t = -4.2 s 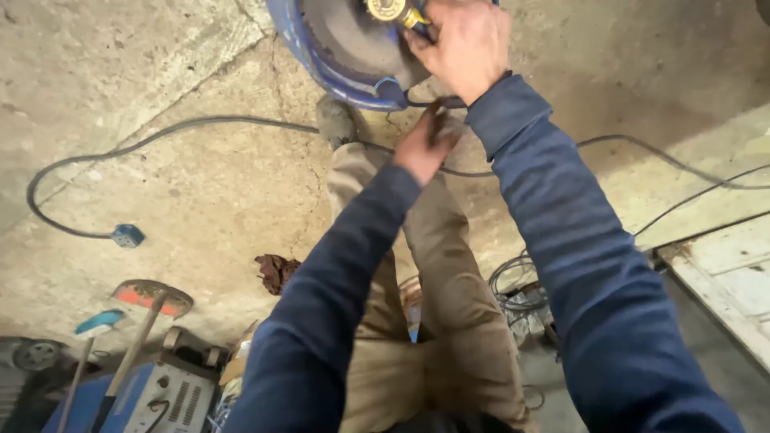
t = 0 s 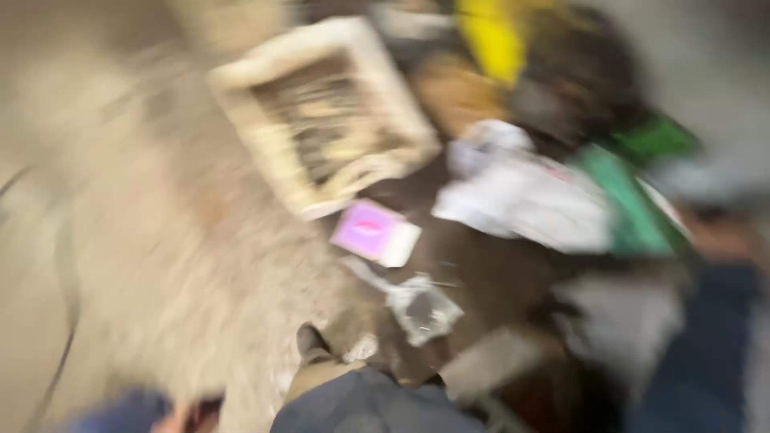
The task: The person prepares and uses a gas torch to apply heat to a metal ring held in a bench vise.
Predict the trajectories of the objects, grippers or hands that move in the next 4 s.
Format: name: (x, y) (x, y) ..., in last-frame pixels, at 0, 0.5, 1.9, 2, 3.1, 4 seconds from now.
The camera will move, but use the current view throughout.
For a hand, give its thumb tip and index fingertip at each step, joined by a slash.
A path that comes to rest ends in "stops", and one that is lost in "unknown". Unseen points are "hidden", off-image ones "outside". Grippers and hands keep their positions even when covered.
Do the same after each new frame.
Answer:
green lighter: hidden hidden (82, 214) (39, 185) outside outside
left hand: (204, 430)/(207, 405) (429, 207)/(424, 179) outside outside outside unknown
right hand: (630, 172)/(657, 162) (427, 55)/(420, 36) (96, 221)/(98, 218) (53, 194)/(54, 186) outside outside

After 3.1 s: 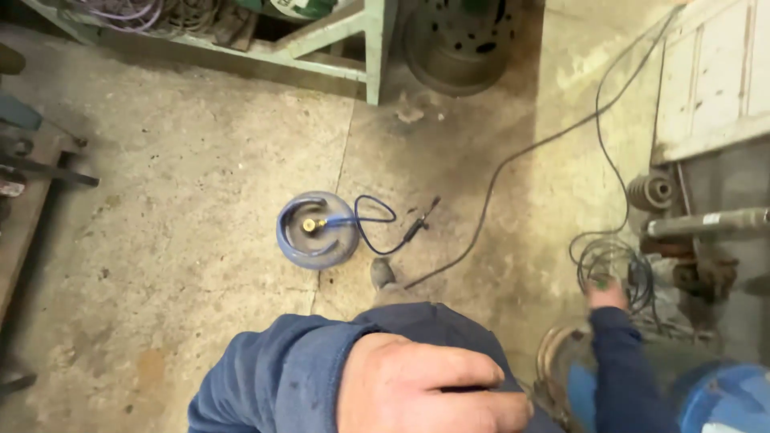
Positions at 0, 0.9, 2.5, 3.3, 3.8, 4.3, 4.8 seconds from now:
blue gas cylinder: (318, 230) (318, 230) (318, 230) (287, 183) (266, 191) (242, 201) (254, 214)
gas torch with blue hose: (419, 224) (419, 224) (419, 224) (419, 224) (419, 224) (401, 182) (446, 160)
green lighter: (599, 283) (504, 258) (437, 248) (438, 180) (393, 204) (406, 208) hidden
right hand: (583, 279)/(594, 272) (496, 260)/(499, 257) (438, 256)/(439, 252) (426, 182)/(430, 179) (383, 202)/(391, 205) (394, 206)/(405, 207) (432, 195)/(444, 188)

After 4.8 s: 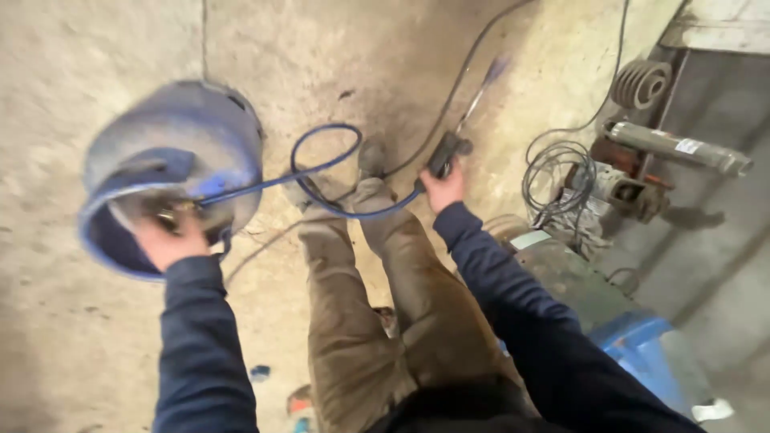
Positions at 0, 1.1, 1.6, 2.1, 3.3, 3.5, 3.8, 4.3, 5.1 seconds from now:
blue gas cylinder: (174, 174) (228, 202) (228, 202) (228, 202) (228, 202) (228, 202) (228, 202) (228, 202) hidden
gas torch with blue hose: (452, 142) (585, 339) (622, 326) (623, 328) outside outside outside hidden hidden
green lighter: hidden (585, 228) (575, 224) (581, 199) (663, 240) (665, 224) (668, 193) (677, 102) (684, 89)
left hand: (187, 213)/(145, 202) (463, 285)/(454, 266) (478, 282)/(465, 262) (480, 277)/(465, 258) (384, 237)/(381, 224) (377, 236)/(380, 228) (347, 195)/(352, 179) (264, 131)/(264, 122) (290, 138)/(296, 121)
right hand: (424, 170)/(442, 156) (606, 213)/(579, 220) (598, 209)/(564, 224) (600, 186)/(574, 195) (708, 231)/(690, 194) (632, 227)/(612, 186) (597, 193)/(569, 153) (648, 78)/(601, 73) (652, 58)/(612, 49)

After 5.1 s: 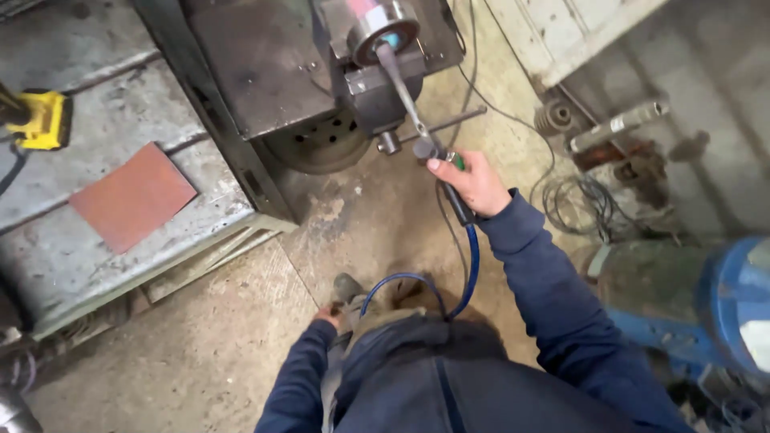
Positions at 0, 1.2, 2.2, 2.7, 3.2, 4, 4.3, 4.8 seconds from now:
right hand: (431, 164)/(426, 166) (425, 171)/(434, 178) (419, 172)/(425, 178) (423, 170)/(431, 180) (433, 166)/(439, 175) (423, 174)/(431, 180) (427, 170)/(432, 178) (437, 168)/(438, 170)

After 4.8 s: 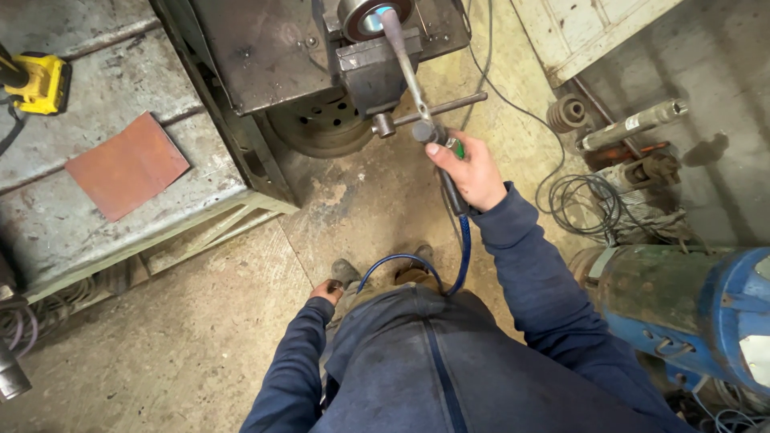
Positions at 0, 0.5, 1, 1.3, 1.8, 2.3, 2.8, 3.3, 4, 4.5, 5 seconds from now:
gas torch with blue hose: (426, 131) (417, 136) (414, 131) (410, 130) (416, 125) (417, 128) (409, 132) (415, 126) (411, 131) (407, 132) (413, 129)
green lighter: (457, 148) (447, 151) (444, 146) (442, 147) (446, 141) (448, 145) (441, 148) stops
left hand: (345, 286)/(342, 280) (343, 287)/(341, 281) (342, 288)/(339, 282) (342, 288)/(340, 283) (342, 288)/(340, 282) (343, 287)/(340, 281) (344, 285)/(341, 279) (433, 222)/(450, 214) (440, 206)/(449, 202) stops
right hand: (430, 149)/(431, 152) (421, 153)/(424, 154) (418, 149)/(422, 151) (416, 147)/(422, 153) (420, 142)/(419, 137) (421, 145)/(421, 142) (415, 150)/(423, 155) (419, 146)/(419, 139) (417, 149)/(424, 155) stops

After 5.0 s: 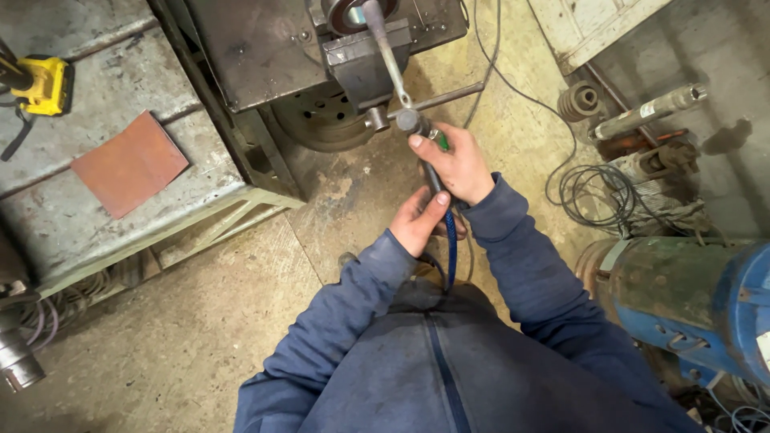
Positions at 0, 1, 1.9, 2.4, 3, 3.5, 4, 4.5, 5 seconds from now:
gas torch with blue hose: (410, 121) (403, 129) (406, 128) (396, 134) (398, 132) (400, 131) (385, 130) (382, 127) (394, 123)
green lighter: (440, 141) (434, 145) (474, 128) (502, 132) (520, 192) (516, 247) (487, 183) outside hidden
left hand: (442, 196)/(453, 193) (436, 201)/(447, 197) (437, 201)/(443, 206) (427, 206)/(433, 210) (428, 207)/(434, 207) (429, 203)/(432, 203) (416, 203)/(421, 206) (409, 200)/(415, 203) (423, 200)/(432, 193)
right hand: (414, 141)/(423, 150) (407, 147)/(413, 152) (451, 120)/(445, 105) (480, 122)/(475, 119) (523, 171)/(521, 171) (514, 234)/(514, 233) (486, 176)/(484, 180) (480, 22)/(484, 10) (413, 172)/(391, 154)

